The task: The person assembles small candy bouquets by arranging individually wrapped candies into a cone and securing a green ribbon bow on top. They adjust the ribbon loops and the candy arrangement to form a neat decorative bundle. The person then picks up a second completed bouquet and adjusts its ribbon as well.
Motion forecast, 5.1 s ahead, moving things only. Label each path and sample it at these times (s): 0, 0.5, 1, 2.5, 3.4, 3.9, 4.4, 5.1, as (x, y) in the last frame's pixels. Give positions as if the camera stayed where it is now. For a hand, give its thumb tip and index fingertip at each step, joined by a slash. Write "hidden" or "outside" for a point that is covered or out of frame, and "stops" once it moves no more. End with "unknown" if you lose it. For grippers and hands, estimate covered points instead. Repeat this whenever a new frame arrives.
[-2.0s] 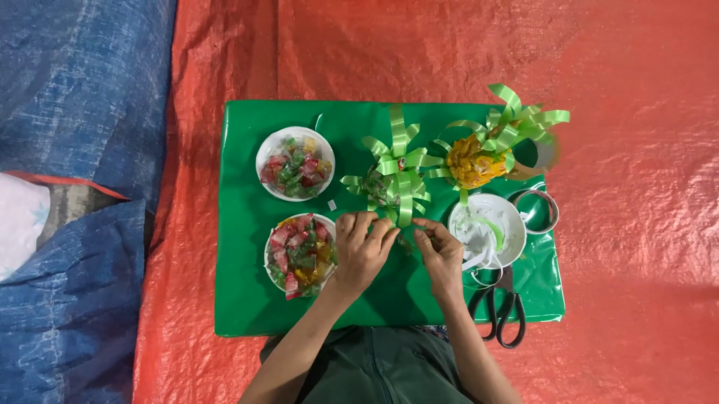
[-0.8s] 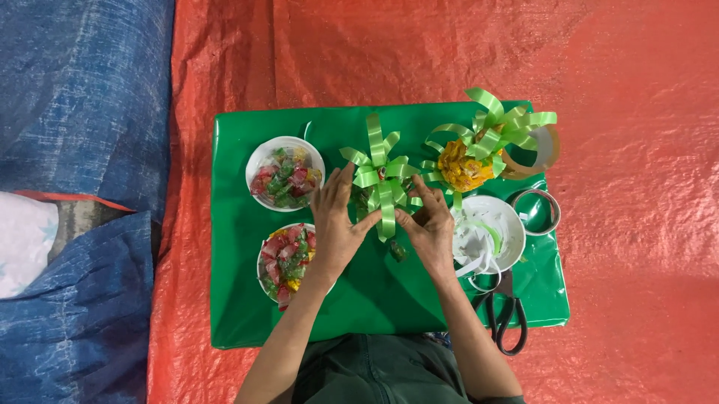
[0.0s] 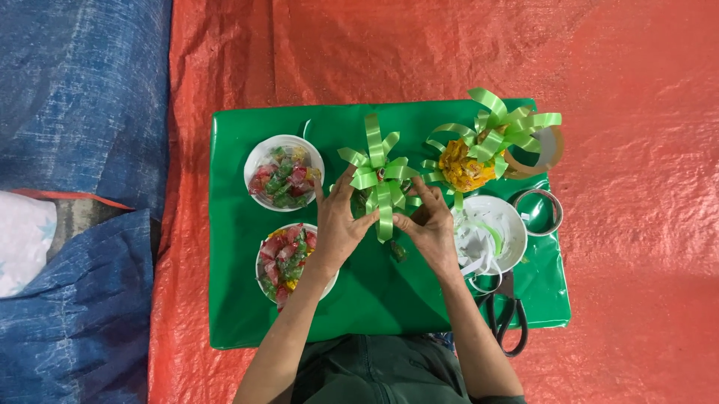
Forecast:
left hand: (381, 211)/(360, 171) (380, 207)/(368, 174) (380, 203)/(372, 176) (357, 195)/(346, 162) (346, 209)/(338, 179) (343, 212)/(336, 185) (340, 215)/(327, 185) (393, 225)/(336, 175)
right hand: (390, 218)/(415, 175) (388, 219)/(406, 177) (393, 212)/(403, 177) (394, 216)/(416, 181) (405, 199)/(408, 165) (415, 214)/(420, 188) (426, 224)/(429, 208) (413, 216)/(416, 205)

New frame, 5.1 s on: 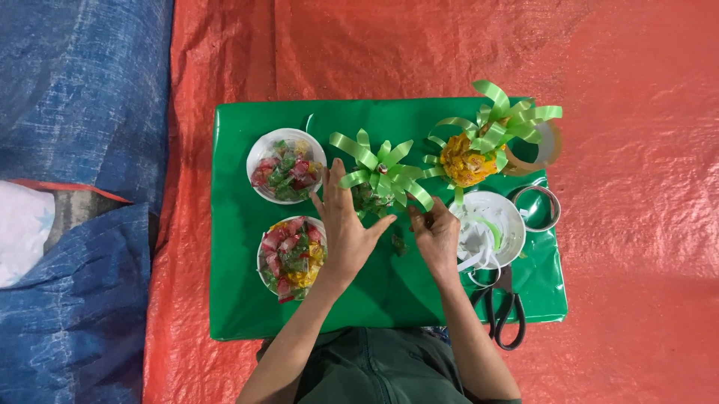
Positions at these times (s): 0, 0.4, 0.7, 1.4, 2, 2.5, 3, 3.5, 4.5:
green candy pineapple bouquet with ribbon leaves: (377, 184) (379, 183) (378, 183) (374, 183) (374, 183) (375, 182) (377, 181) (379, 166) (376, 172)
left hand: (394, 217)/(339, 165) (392, 209)/(343, 162) (391, 208)/(344, 162) (356, 215)/(335, 154) (367, 217)/(349, 156) (367, 205)/(355, 160) (369, 204)/(357, 162) (369, 199)/(356, 151) (342, 215)/(331, 196)
right hand: (414, 209)/(416, 198) (410, 207)/(414, 193) (409, 211)/(412, 192) (380, 218)/(395, 170) (376, 222)/(391, 171) (373, 206)/(395, 160) (371, 206)/(393, 163) (374, 198)/(394, 168) (409, 218)/(420, 199)

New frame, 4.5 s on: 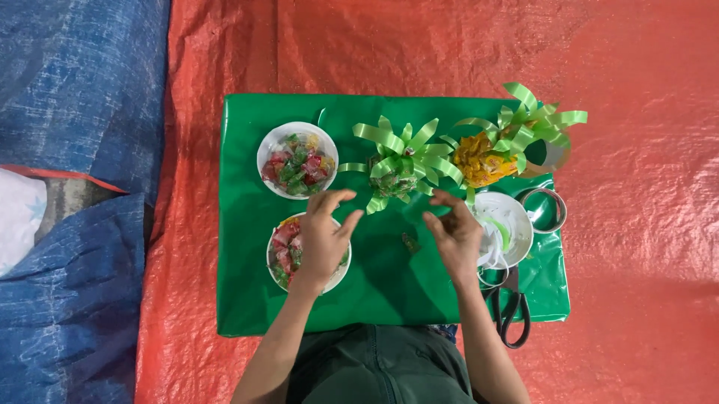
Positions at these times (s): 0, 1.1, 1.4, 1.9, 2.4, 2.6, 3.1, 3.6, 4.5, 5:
small green wrapped candy: (409, 241) (409, 241) (409, 241) (409, 241) (409, 241) (409, 241) (409, 241) (409, 241) (409, 241) (399, 252)
left hand: (361, 211)/(352, 191) (382, 192)/(376, 153) (381, 191)/(375, 151) (380, 195)/(372, 149) (346, 173)/(346, 140) (351, 173)/(358, 140) (358, 179)/(375, 151) (360, 197)/(376, 171) (335, 191)/(336, 175) (249, 215)/(244, 200)
right hand: (426, 216)/(437, 197) (383, 194)/(416, 167) (384, 196)/(418, 164) (442, 220)/(458, 194) (434, 231)/(439, 211) (427, 226)/(433, 202) (422, 201)/(430, 173) (434, 192)/(428, 175) (430, 240)/(432, 227) (390, 259)/(398, 246)

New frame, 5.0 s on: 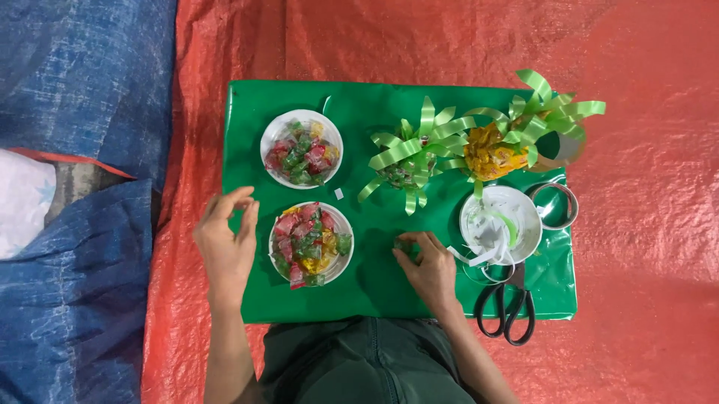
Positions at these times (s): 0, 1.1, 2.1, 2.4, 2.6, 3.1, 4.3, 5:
green candy pineapple bouquet with ribbon leaves: (410, 160) (413, 158) (370, 129) (355, 148) (364, 164) (387, 161) (397, 159) (400, 158)
left hand: (254, 204)/(249, 188) (407, 190)/(395, 132) (375, 162)/(368, 123) (354, 191)/(353, 127) (351, 209)/(359, 132) (378, 205)/(373, 149) (404, 190)/(392, 146) (376, 194)/(346, 133)
right hand: (396, 252)/(405, 239) (478, 231)/(484, 218) (477, 232)/(479, 221) (464, 235)/(466, 224) (463, 238)/(464, 226) (467, 241)/(468, 229) (460, 241)/(463, 230) (457, 237)/(459, 227)

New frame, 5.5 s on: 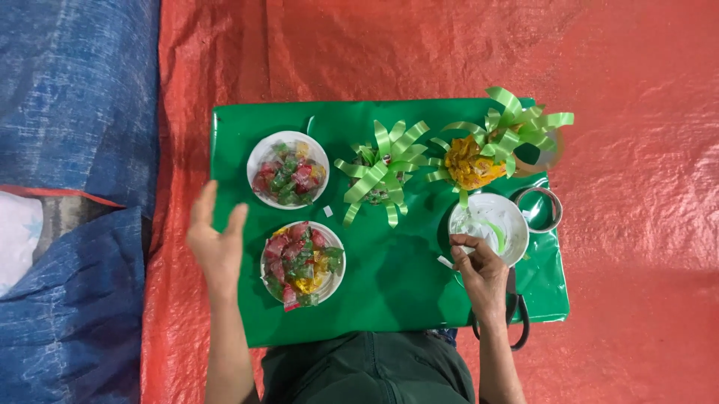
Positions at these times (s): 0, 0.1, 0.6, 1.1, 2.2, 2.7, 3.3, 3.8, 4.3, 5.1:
left hand: (245, 206)/(213, 180) (236, 192)/(207, 168) (250, 176)/(242, 156) (239, 178)/(233, 164) (390, 244)/(391, 228) (468, 185)/(465, 151) (472, 171)/(475, 135) stops
right hand: (455, 247)/(455, 238) (449, 247)/(449, 238) (424, 246)/(425, 235) (434, 246)/(436, 236) (501, 237)/(506, 221) (518, 205)/(548, 173) (508, 179)/(540, 133) (526, 154)/(530, 142) (524, 159)/(528, 145) (517, 154)/(513, 136)

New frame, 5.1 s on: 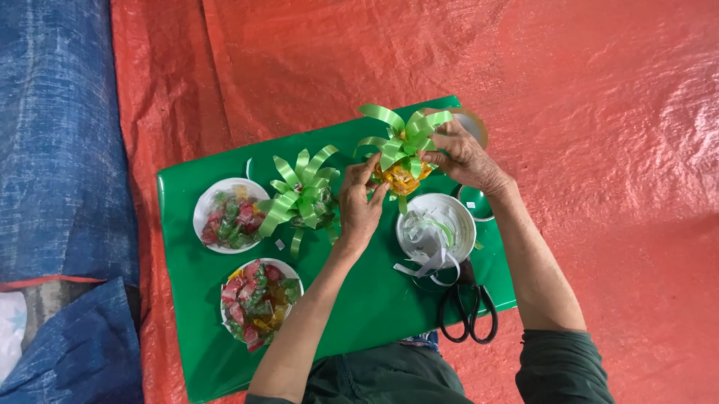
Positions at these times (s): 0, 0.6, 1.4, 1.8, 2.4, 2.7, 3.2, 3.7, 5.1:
right hand: (420, 161)/(413, 145) (423, 165)/(422, 153) (421, 162)/(412, 147) (429, 157)/(428, 144) (423, 162)/(423, 139) (441, 150)/(441, 135) (429, 145)/(427, 141) (435, 139)/(431, 139) (427, 149)/(427, 139)

